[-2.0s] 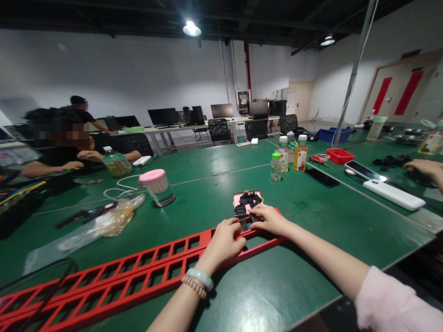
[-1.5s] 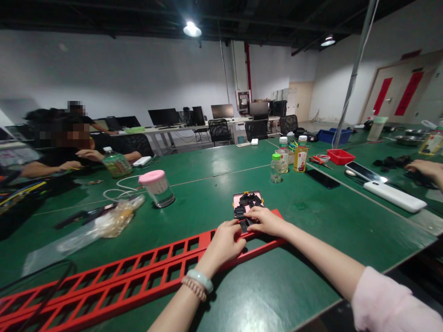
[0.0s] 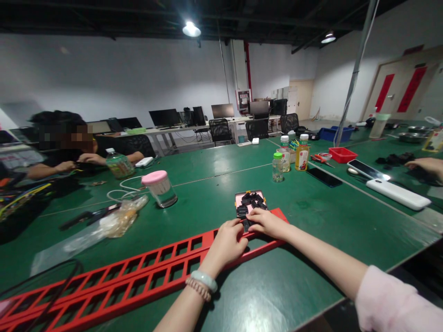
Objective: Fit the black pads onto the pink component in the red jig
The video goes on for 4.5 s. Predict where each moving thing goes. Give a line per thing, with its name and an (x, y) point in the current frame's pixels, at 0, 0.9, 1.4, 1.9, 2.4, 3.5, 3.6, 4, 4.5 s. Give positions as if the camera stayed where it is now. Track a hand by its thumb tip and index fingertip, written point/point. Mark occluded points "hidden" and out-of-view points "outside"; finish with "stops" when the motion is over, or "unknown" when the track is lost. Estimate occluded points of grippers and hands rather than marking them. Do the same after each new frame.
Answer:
left hand: (243, 238)/(245, 239) (245, 237)/(249, 223) (247, 237)/(250, 221) (247, 236)/(250, 221) (245, 238)/(249, 223) (245, 238)/(248, 221) stops
right hand: (249, 230)/(243, 220) (249, 233)/(250, 227) (249, 232)/(248, 230) (250, 233)/(247, 229) (250, 226)/(246, 223) (259, 209)/(258, 213) (259, 209)/(259, 214) (263, 208)/(258, 207) (261, 214)/(254, 206)

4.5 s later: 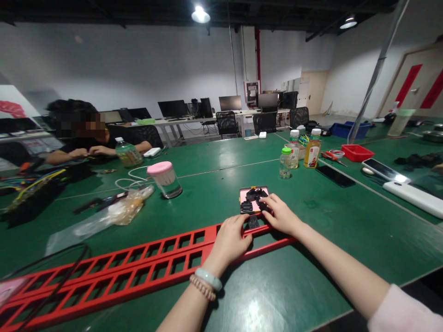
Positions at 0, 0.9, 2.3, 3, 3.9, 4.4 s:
small black pad: (263, 207) (259, 217) stops
right hand: (266, 212)/(258, 202) (257, 229)/(253, 214) (255, 229)/(256, 220) (256, 231)/(254, 221) (254, 211)/(253, 204) (261, 207)/(259, 201)

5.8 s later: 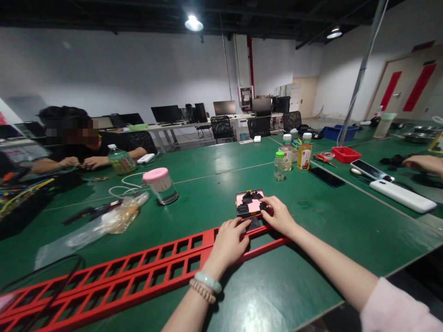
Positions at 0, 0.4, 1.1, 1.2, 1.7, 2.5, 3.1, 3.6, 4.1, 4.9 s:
small black pad: (264, 207) (264, 207) (260, 215) (260, 215) (259, 217) stops
right hand: (265, 212)/(259, 203) (264, 213)/(259, 205) (261, 218)/(259, 217) stops

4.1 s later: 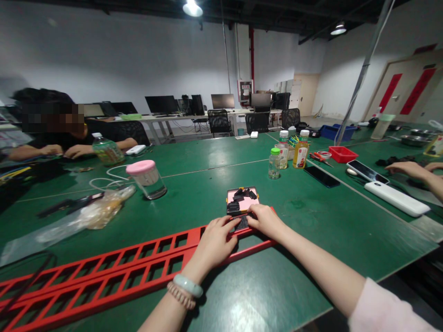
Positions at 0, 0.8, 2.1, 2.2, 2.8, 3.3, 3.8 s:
right hand: (249, 217)/(249, 217) (249, 216)/(250, 218) (248, 216)/(249, 216) (248, 216)/(249, 216) (248, 215)/(249, 217) (246, 217)/(247, 216) (316, 181)/(329, 173)

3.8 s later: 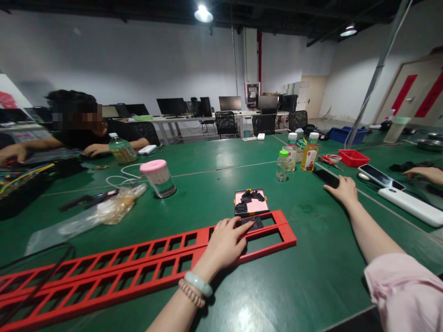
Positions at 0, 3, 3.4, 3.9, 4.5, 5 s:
right hand: (326, 184)/(340, 175) (333, 167)/(332, 169) (309, 171)/(307, 169) (263, 204)/(259, 198) (357, 188)/(355, 180) (349, 184)/(347, 177)

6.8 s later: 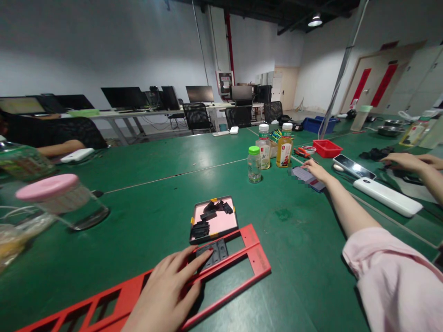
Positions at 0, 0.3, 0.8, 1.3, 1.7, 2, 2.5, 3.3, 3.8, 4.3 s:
small black pad: hidden hidden hidden hidden hidden hidden (199, 231) (207, 228) (222, 237) (232, 244)
left hand: (198, 277)/(209, 252) (199, 276)/(211, 251) (195, 281)/(210, 253) (194, 286)/(211, 257) (200, 295)/(213, 265) (203, 298)/(215, 269) (204, 293)/(215, 264) stops
right hand: (306, 168)/(303, 166) (309, 167)/(306, 166) (314, 175)/(312, 167) unknown

